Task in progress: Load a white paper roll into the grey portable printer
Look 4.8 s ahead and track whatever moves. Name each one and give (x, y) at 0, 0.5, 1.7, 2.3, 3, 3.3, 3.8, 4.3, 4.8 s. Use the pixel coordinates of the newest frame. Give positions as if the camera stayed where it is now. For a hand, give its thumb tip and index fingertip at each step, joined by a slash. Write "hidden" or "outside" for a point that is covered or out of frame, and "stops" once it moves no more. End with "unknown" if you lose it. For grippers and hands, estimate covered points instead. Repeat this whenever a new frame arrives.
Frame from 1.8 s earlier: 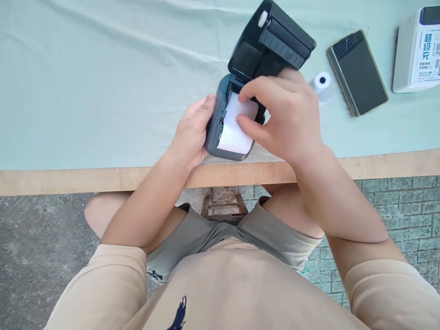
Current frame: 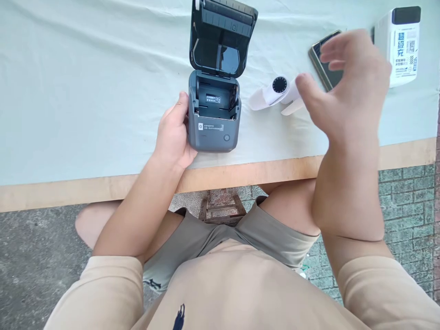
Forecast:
white paper roll with narrow core: (292, 95) (310, 73) (221, 100) (220, 100) (208, 112) (223, 122) (217, 137) stops
left hand: (182, 87)/(206, 93) (183, 88)/(204, 96) (189, 91)/(210, 103) (190, 91)/(208, 107) (209, 110)/(209, 98) (220, 126)/(219, 105) (209, 105)/(214, 105) (189, 89)/(211, 100) (186, 87)/(208, 99)
right hand: (294, 87)/(308, 58) (308, 88)/(304, 58) (232, 105)/(211, 84) (236, 103)/(214, 92) (226, 116)/(227, 119) (268, 64)/(256, 48) (233, 106)/(231, 91) (234, 101)/(228, 75) (228, 128)/(224, 77)

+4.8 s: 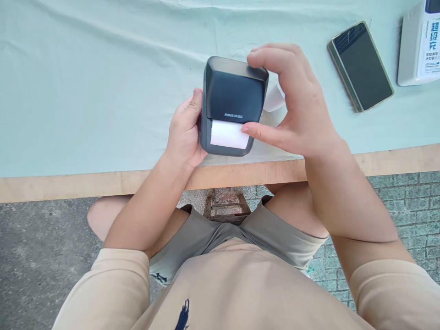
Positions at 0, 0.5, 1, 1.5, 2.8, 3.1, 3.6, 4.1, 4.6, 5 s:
grey portable printer: (233, 106) (232, 107) (232, 112) (222, 99) (226, 101) (226, 101) (227, 107) (227, 104) (227, 101) (227, 100)
thin white paper roll with wide black core: (275, 97) (275, 97) (275, 97) (275, 97) (282, 75) (282, 72) (238, 93) (234, 94) (235, 97) (227, 108)
white paper roll with narrow core: (229, 135) (234, 111) (242, 118) (365, 27) hidden hidden (322, 75) stops
left hand: (199, 81)/(221, 94) (201, 87)/(220, 100) (209, 90)/(226, 103) (191, 80)/(214, 88) (193, 82)/(216, 91) (192, 82)/(217, 92) (200, 82)/(222, 93) (200, 83)/(221, 94) (197, 83)/(219, 92) (195, 84)/(213, 98)
right hand: (242, 125)/(242, 71) (258, 98)/(257, 99) (251, 118)/(238, 97) (371, 56)/(381, 13) (289, 86)/(286, 58) (290, 81)/(289, 49) (248, 100)/(230, 81) (238, 100)/(226, 78) (266, 107)/(241, 97) (229, 133)/(219, 123)

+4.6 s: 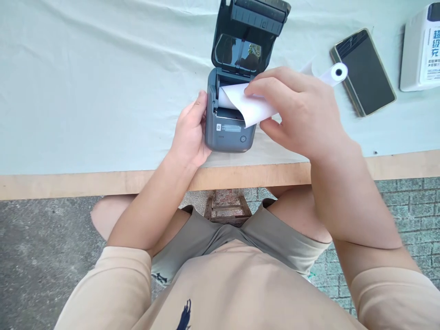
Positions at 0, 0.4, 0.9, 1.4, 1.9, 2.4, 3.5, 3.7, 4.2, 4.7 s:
grey portable printer: (232, 105) (232, 104) (231, 103) (233, 102) (244, 108) (241, 110) (241, 110) (240, 110) (238, 114) (231, 104)
thin white paper roll with wide black core: (241, 101) (232, 112) (231, 107) (232, 103) (246, 113) (241, 136) (247, 112) (247, 112) (244, 116) (303, 73)
left hand: (203, 87)/(225, 95) (202, 87)/(219, 102) (200, 86)/(219, 96) (221, 100)/(228, 92) (239, 131)/(234, 96) (234, 112)/(229, 95) (215, 92)/(231, 104) (215, 93)/(232, 105) (218, 96)/(233, 106) (201, 89)/(221, 96)
right hand: (269, 111)/(245, 101) (233, 135)/(223, 126) (241, 134)/(225, 115) (238, 135)/(226, 111) (322, 20)/outside (255, 107)/(254, 68) (308, 48)/(309, 83) (269, 81)/(277, 94) (249, 115)/(241, 99) (295, 87)/(293, 74)

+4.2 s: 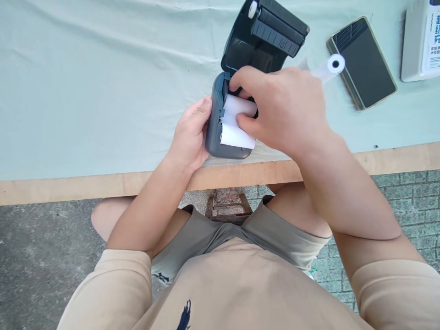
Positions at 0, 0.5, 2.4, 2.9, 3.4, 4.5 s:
grey portable printer: (232, 112) (225, 101) hidden (228, 107) (230, 107) (241, 113)
thin white paper roll with wide black core: (239, 114) (296, 66) (273, 108) stops
white paper roll with narrow core: (328, 70) (328, 70) (255, 143) (237, 104) (235, 108) (242, 119)
left hand: (210, 94)/(226, 103) (193, 87)/(214, 94) unknown
right hand: (244, 113)/(235, 96) (288, 82)/(286, 68) (265, 158)/(249, 146) (247, 110)/(222, 93) (242, 106)/(227, 96) unknown

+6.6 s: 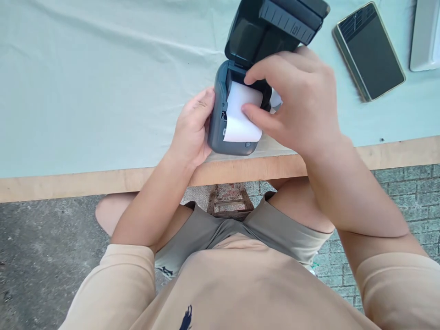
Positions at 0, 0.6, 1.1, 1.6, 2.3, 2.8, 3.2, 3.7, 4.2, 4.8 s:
grey portable printer: (239, 105) (237, 106) (231, 98) (232, 98) (233, 99) (231, 101) (231, 107) (231, 102) (229, 99) (231, 96)
thin white paper roll with wide black core: (276, 99) (276, 99) (276, 99) (276, 99) (273, 85) (256, 89) (238, 92) (240, 89) (234, 86) (231, 100)
white paper roll with narrow core: (244, 107) (251, 97) (339, 50) (323, 72) stops
left hand: (213, 76)/(230, 94) (212, 81)/(231, 97) (202, 78)/(221, 91) (203, 79)/(225, 87) (202, 82)/(223, 91) (207, 84)/(227, 94) (210, 84)/(229, 97) (205, 83)/(225, 94) (202, 82)/(220, 92) (200, 80)/(220, 91)
right hand: (252, 106)/(249, 96) (260, 113)/(247, 82) (345, 41)/(348, 30) (292, 89)/(311, 58) (278, 94)/(271, 70) unknown

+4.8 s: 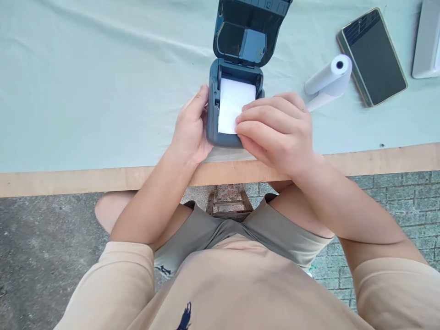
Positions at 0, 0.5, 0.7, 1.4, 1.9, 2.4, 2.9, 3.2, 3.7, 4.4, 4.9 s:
grey portable printer: (235, 97) (246, 101) (245, 104) (239, 101) (238, 98) (239, 103) (239, 107) (230, 96) stops
thin white paper roll with wide black core: (236, 102) (248, 109) (247, 111) (238, 129) (233, 124) (247, 106) (248, 110) (288, 65) (280, 75) (275, 75) (275, 75)
white paper roll with narrow core: (329, 76) (329, 76) (329, 76) (329, 76) (329, 76) (329, 76) (329, 76) (329, 76) (329, 76) (329, 76) (357, 31)
left hand: (205, 80)/(225, 92) (240, 121)/(237, 92) (240, 123)/(237, 96) (223, 84)/(239, 86) (205, 78)/(229, 88) (216, 83)/(235, 95) (222, 83)/(234, 99) (200, 78)/(222, 88) (200, 76)/(221, 85) stops

